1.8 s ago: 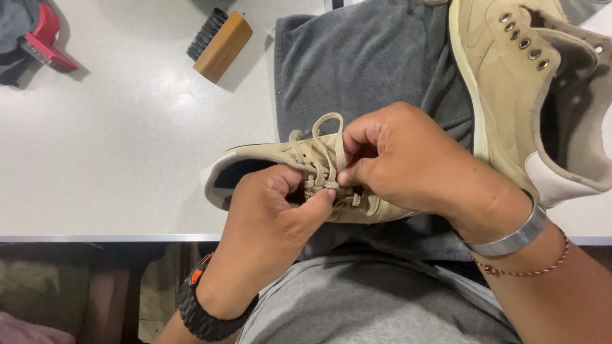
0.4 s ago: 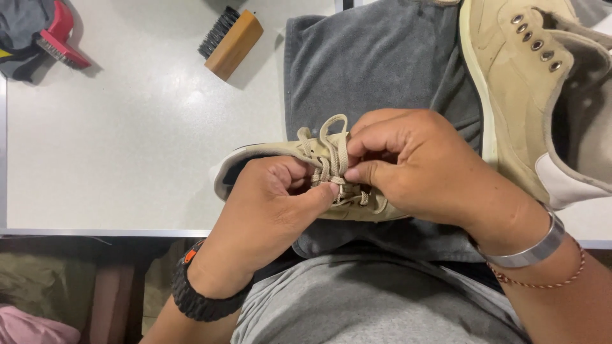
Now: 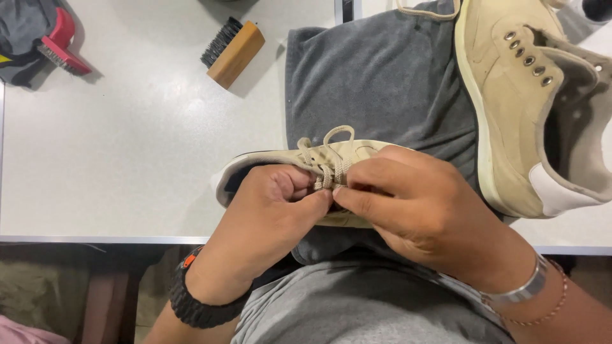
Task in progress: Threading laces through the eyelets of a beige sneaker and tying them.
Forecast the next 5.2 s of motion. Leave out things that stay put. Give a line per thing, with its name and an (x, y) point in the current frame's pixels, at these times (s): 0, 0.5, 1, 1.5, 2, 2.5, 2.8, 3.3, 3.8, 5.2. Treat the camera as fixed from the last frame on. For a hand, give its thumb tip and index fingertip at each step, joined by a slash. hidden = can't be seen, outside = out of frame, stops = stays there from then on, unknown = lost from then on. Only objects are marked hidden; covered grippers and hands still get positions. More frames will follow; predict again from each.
beige sneaker: (325, 180) (336, 180) (339, 184) (336, 190) (331, 186) (327, 188) (329, 188) (332, 187) (337, 187) (329, 192)
beige shoelace: (333, 164) (355, 209) (353, 216) (352, 225) (330, 204) (341, 208) (333, 204) (342, 205) (345, 207) (331, 213)
left hand: (329, 193)/(305, 217) (326, 180)/(334, 206) (339, 176)/(290, 212) (337, 203)/(334, 226) (332, 213)/(300, 245) (333, 212)/(303, 242) (333, 211)/(323, 236) (338, 198)/(307, 228) (336, 198)/(308, 224) (335, 223)/(331, 246)
right hand: (357, 191)/(342, 194) (448, 308)/(419, 306) unknown

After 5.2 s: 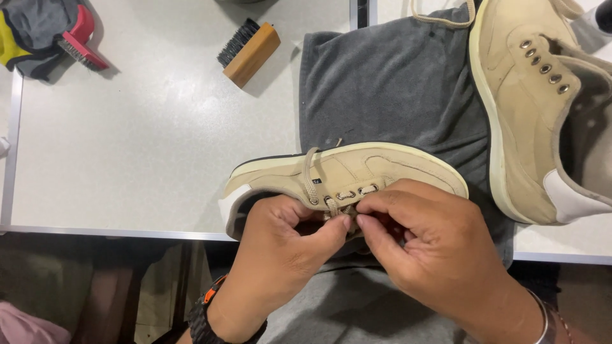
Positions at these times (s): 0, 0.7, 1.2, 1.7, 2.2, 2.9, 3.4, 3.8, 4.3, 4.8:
beige shoelace: (344, 208) (353, 209) (355, 204) (357, 206) (370, 226) (386, 193) (366, 195) (370, 182) (369, 188) (354, 190)
left hand: (348, 219)/(344, 241) (348, 201)/(329, 232) (345, 196)/(310, 228) (355, 192)/(367, 190) (353, 198)/(361, 191) (354, 205)/(368, 189) (353, 200)/(364, 207) (350, 201)/(367, 190) (350, 211)/(368, 197) (351, 207)/(361, 208)
right hand: (362, 215)/(359, 215) (365, 226)/(366, 208) (367, 231)/(357, 222) (362, 244)/(360, 232) (426, 324)/(430, 321) (399, 226)/(412, 196) (369, 230)/(378, 227) (370, 203)/(385, 201) (374, 204)/(383, 208) (379, 199)/(373, 209)

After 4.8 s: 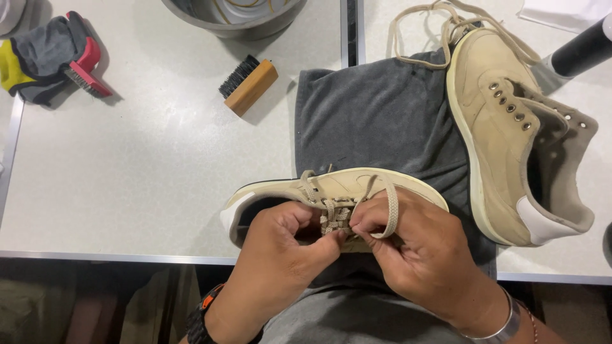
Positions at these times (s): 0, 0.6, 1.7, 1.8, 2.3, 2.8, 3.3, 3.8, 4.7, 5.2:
beige sneaker: (334, 207) (333, 209) (336, 206) (336, 208) (336, 207) (336, 204) (339, 203) (340, 204) (344, 199) (344, 200)
beige shoelace: (348, 214) (354, 207) (345, 200) (344, 202) (342, 202) (345, 212) (351, 238) (356, 238) (348, 210) (351, 216)
left hand: (345, 230)/(354, 231) (343, 225)/(349, 231) (345, 227)/(350, 213) (346, 230)/(355, 209) (343, 226)/(349, 211) (339, 215)/(344, 202) (340, 215)/(344, 197) (341, 217)/(347, 201) (354, 202)/(347, 200) (353, 212)/(342, 207)
right hand: (371, 222)/(365, 232) (355, 216)/(356, 199) (360, 228)/(350, 224) (354, 230)/(350, 225) (351, 237)/(351, 225) (363, 274)/(367, 263) outside outside (362, 227)/(363, 237) (354, 226)/(362, 259)

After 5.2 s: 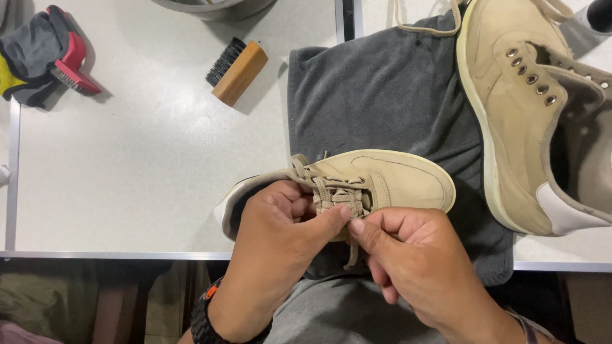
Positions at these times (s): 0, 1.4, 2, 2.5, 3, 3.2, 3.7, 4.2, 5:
beige shoelace: (348, 210) (354, 235) (350, 240) (345, 223) (340, 228) (344, 235) (357, 235) (355, 232) (339, 215)
left hand: (349, 208)/(337, 203) (344, 221)/(356, 200) (344, 233)/(354, 209) (350, 210)/(357, 200) (344, 209)/(355, 188) (343, 208)/(359, 200) (347, 219)/(360, 196) (344, 223)/(361, 196) (349, 224)/(365, 191)
right hand: (352, 220)/(362, 254) outside/(458, 336) (453, 307)/(445, 316) (353, 293)/(347, 262) (356, 266)/(358, 260) (376, 309)/(389, 307) (418, 262)/(424, 260) (378, 263)/(405, 248) (374, 223)/(367, 223)

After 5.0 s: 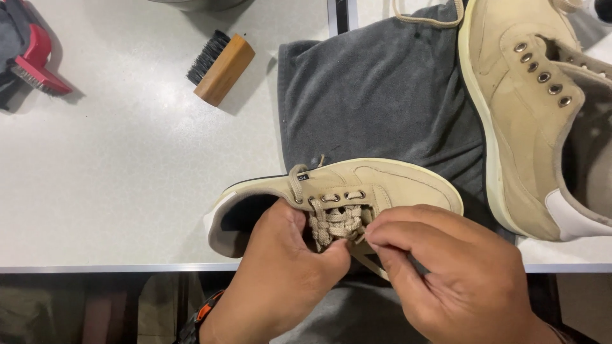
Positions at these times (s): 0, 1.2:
left hand: (353, 237)/(369, 200) (343, 234)/(362, 218)
right hand: (381, 238)/(373, 238) (357, 244)/(371, 251)

